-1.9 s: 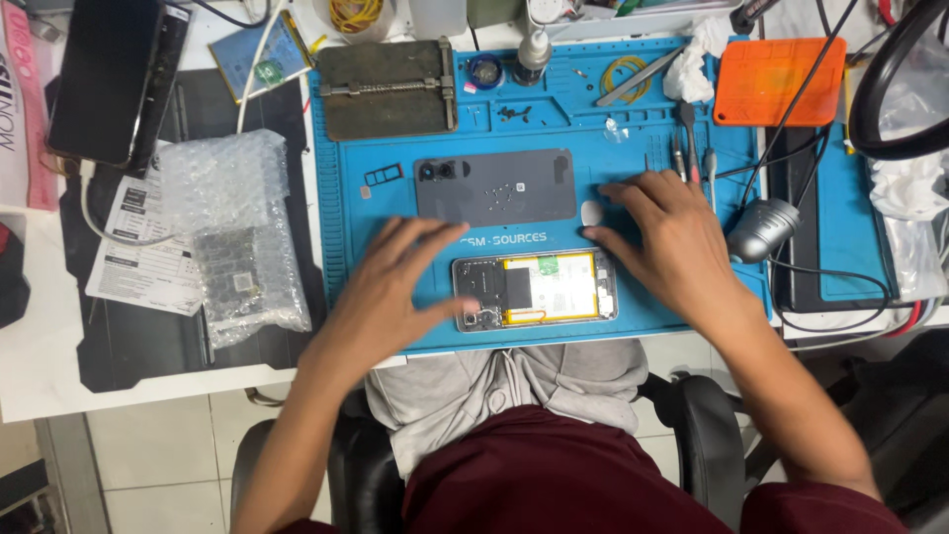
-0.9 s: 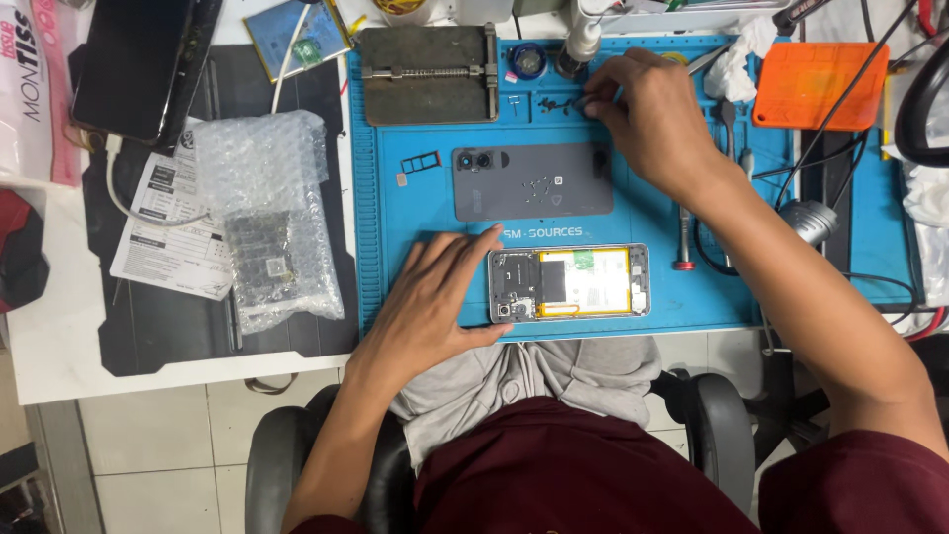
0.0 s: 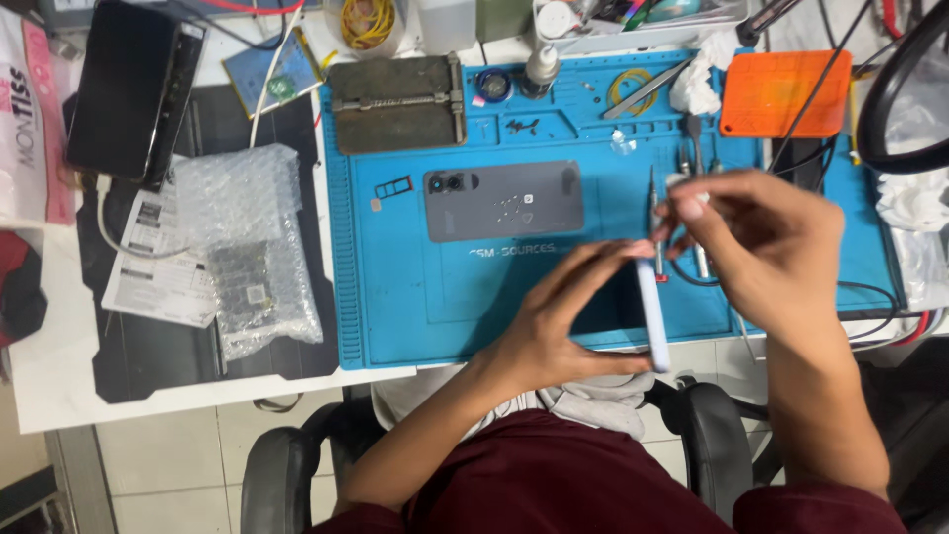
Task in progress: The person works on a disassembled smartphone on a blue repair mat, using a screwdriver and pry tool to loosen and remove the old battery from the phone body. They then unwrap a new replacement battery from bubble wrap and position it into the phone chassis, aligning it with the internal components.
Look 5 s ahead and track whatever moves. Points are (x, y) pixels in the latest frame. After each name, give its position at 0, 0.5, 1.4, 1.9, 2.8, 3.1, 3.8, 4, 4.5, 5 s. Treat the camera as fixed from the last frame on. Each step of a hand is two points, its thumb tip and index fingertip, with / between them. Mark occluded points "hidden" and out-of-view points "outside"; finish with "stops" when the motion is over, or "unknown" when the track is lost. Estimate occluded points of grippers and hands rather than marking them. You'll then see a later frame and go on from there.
opened smartphone body with battery: (630, 309) (592, 283) (526, 291) (530, 282) stops
phone midframe with black shield: (649, 309) (592, 271) (526, 296) (530, 287) stops
metal pry pick: hidden hidden (637, 285) (606, 282) (605, 281) (599, 285) (587, 296) (588, 296) (580, 301) (563, 308)
left hand: (649, 369)/(636, 251) (580, 295)/(646, 270) (521, 309)/(544, 277) (522, 304)/(541, 267) (524, 303)/(540, 268) (524, 301)/(539, 270) (526, 301)/(541, 269) (523, 298)/(542, 269) (513, 300)/(540, 269) (513, 302)/(540, 274)
right hand: (687, 204)/(678, 190) (660, 307)/(682, 272) (638, 292)/(646, 283) (615, 289)/(613, 273) (612, 286)/(611, 270) (632, 302)/(602, 277) (591, 295)/(588, 283) (589, 302)/(593, 285) (589, 306)/(583, 287) (573, 312)/(563, 294)

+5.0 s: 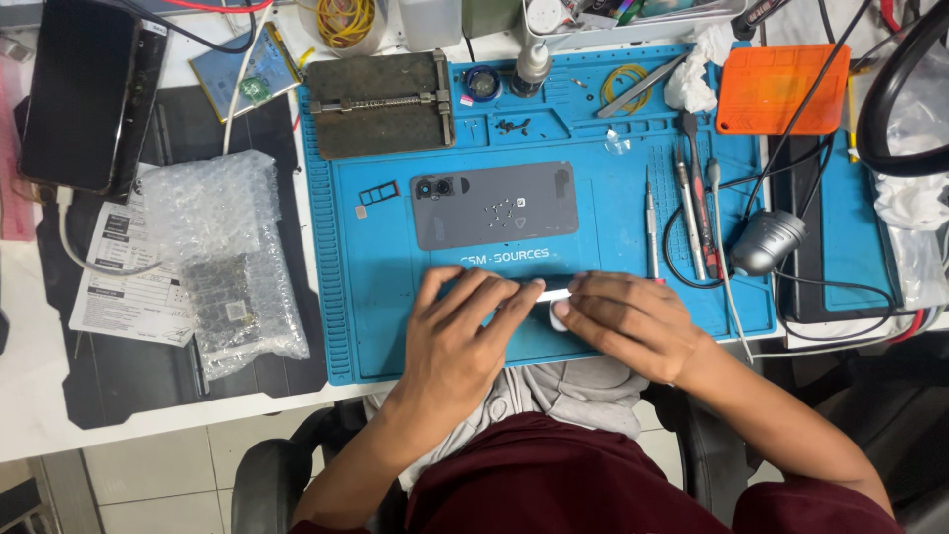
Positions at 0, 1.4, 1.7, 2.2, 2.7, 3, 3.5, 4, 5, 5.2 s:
opened smartphone body with battery: (528, 292) (511, 306) (514, 308) (590, 329) (620, 314) (624, 310) (658, 317) (657, 325) (550, 329) (547, 330)
phone midframe with black shield: (528, 297) (512, 307) (514, 308) (590, 333) (620, 319) (624, 313) (658, 317) (657, 321) (550, 331) (547, 331)
metal pry pick: (559, 316) (477, 326) (525, 326) (616, 346) (657, 335) (664, 330) (706, 344) (721, 348) (623, 371) (616, 371)
left hand: (508, 311)/(536, 282) (478, 320)/(478, 304) (502, 318)/(479, 304) (593, 334)/(612, 308) (645, 329)/(666, 295) (652, 320)/(661, 285) (690, 342)/(698, 285) (697, 332)/(648, 262) (628, 323)/(606, 288) (620, 316)/(618, 295)
right hand: (570, 319)/(560, 302) (480, 320)/(481, 312) (525, 326)/(531, 315) (606, 332)/(630, 342) (643, 329)/(670, 330) (663, 304)/(678, 314) (708, 306)/(721, 314) (710, 321)/(736, 319) (602, 360)/(624, 352) (598, 358)/(619, 352)

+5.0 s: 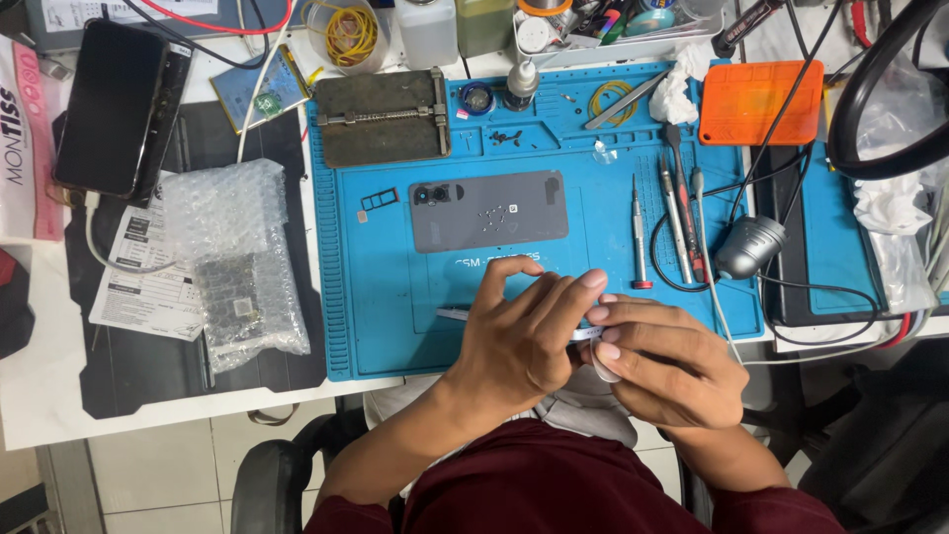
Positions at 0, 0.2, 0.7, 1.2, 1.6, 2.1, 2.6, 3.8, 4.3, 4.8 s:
opened smartphone body with battery: (534, 323) (531, 324) (544, 311) (551, 309) (555, 307) (564, 299) (567, 311) (544, 324) stops
phone midframe with black shield: (534, 325) (531, 325) (544, 311) (551, 309) (555, 306) (565, 293) (567, 314) (544, 327) stops
metal pry pick: (603, 363) (597, 363) (631, 336) (645, 330) (644, 327) (649, 307) (634, 326) (565, 332) (555, 333) (561, 340)
left hand: (610, 320)/(582, 280) (603, 314)/(593, 287) (628, 303)/(630, 260) (639, 303)/(652, 244) (634, 283)/(669, 231) (605, 300)/(645, 253) (560, 329)/(559, 309) (518, 346)/(522, 320) stops
right hand: (585, 355)/(603, 344) (581, 353)/(598, 344) (630, 317)/(641, 316) (637, 311)/(652, 312) (644, 301)/(651, 304) (660, 314)/(664, 296) (630, 321)/(637, 314) (563, 333)/(567, 324) (555, 333)/(556, 317) (565, 343)/(564, 338)

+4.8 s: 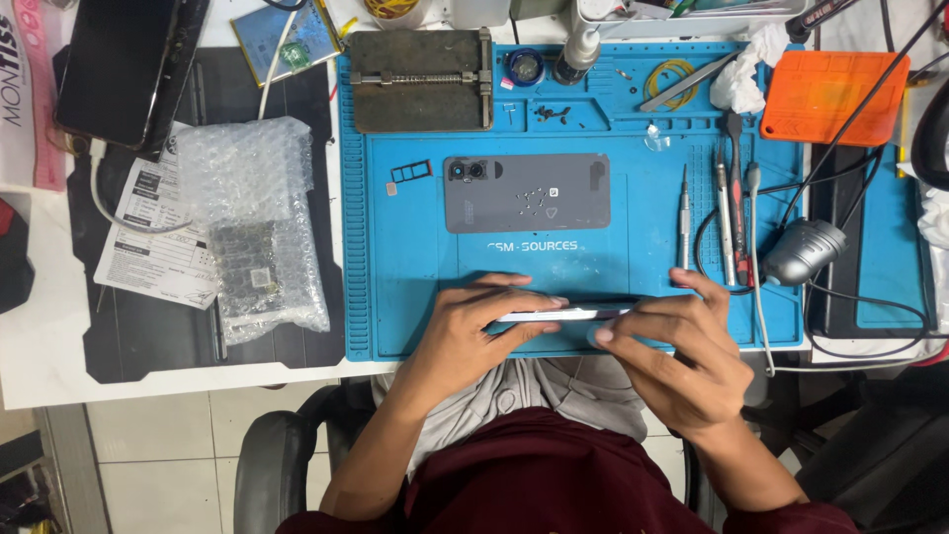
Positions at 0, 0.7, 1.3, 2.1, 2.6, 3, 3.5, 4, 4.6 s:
opened smartphone body with battery: (581, 313) (577, 314) (580, 313) (582, 308) (609, 350) (640, 347) (647, 342) (637, 341) (603, 338)
phone midframe with black shield: (581, 314) (577, 317) (580, 316) (582, 310) (609, 353) (640, 348) (646, 347) (636, 346) (603, 338)
metal pry pick: (598, 337) (569, 338) (542, 340) (514, 333) (619, 381) (693, 375) (695, 369) (667, 360) (633, 348)
left hand: (550, 331)/(556, 306) (549, 330)/(557, 307) (540, 335)/(556, 304) (531, 330)/(539, 297) (578, 372)/(597, 361) (665, 382)/(667, 321) (673, 370)/(684, 336) (671, 378)/(662, 339) (641, 362)/(610, 322)
right hand: (601, 340)/(602, 335) (574, 346)/(582, 342) (545, 342)/(559, 346) (523, 327)/(536, 342) (602, 364)/(643, 384) (662, 350)/(700, 371) (670, 344)/(705, 365) (669, 355)/(697, 365) (621, 342)/(652, 347)

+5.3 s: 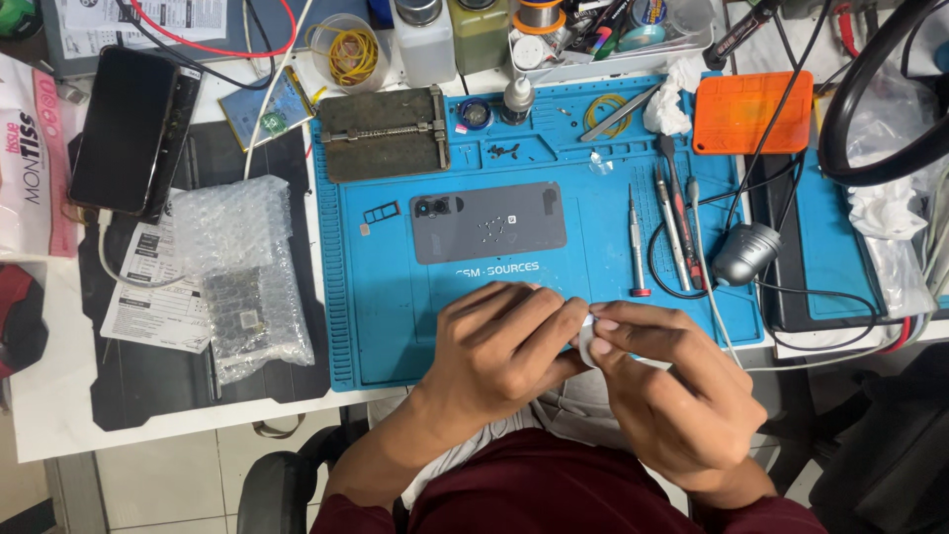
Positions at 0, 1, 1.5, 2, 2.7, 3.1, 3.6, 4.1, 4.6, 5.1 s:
opened smartphone body with battery: (564, 329) (530, 340) (530, 339) (551, 327) (566, 323) (574, 317) (591, 326) (498, 309) (486, 326) (495, 313)
phone midframe with black shield: (564, 326) (530, 334) (530, 339) (551, 324) (566, 317) (574, 311) (605, 322) (503, 307) (497, 320) (500, 312)
metal pry pick: (587, 346) (556, 357) (597, 342) (632, 329) (653, 321) (666, 316) (600, 300) (542, 287) (543, 307) (545, 286)
left hand: (585, 340)/(574, 309) (587, 334)/(500, 275) (596, 341)/(564, 290) (630, 322)/(622, 262) (641, 304)/(660, 253) (610, 322)/(630, 279) (614, 360)/(591, 268) (482, 331)/(497, 200) (459, 352)/(486, 201) (471, 348)/(482, 201)
right hand: (592, 344)/(606, 344) (550, 360)/(576, 345) (584, 360)/(606, 351) (637, 320)/(656, 327) (639, 313)/(662, 311) (663, 318)/(685, 304) (731, 310)/(743, 303) (525, 400)/(553, 270) (520, 387)/(543, 280) (508, 391)/(546, 262)

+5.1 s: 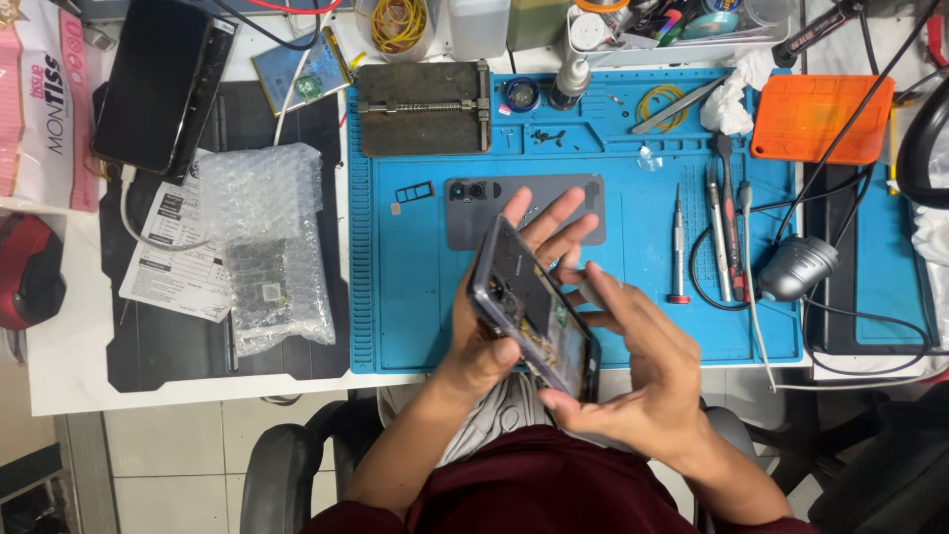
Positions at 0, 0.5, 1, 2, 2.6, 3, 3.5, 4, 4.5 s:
opened smartphone body with battery: (534, 311) (547, 296) (545, 304) stops
phone midframe with black shield: (538, 310) (548, 293) (545, 301) (551, 299) (548, 297) (541, 295) (538, 290) (537, 287) (534, 282)
metal pry pick: (590, 288) hidden hidden (578, 134) stops
left hand: (512, 348)/(526, 190) (508, 345)/(480, 239) (500, 345)/(474, 258) (512, 353)/(482, 254) (510, 371)/(458, 315) (503, 349)/(503, 334) (502, 342)/(499, 330) stops
right hand: (538, 391)/(592, 261) (571, 353)/(573, 247) (572, 356)/(561, 251) (579, 152)/(602, 112) (569, 347)/(571, 247) (560, 344)/(571, 245) (553, 344)/(570, 242) (554, 342)/(574, 240) (552, 336)/(575, 239)

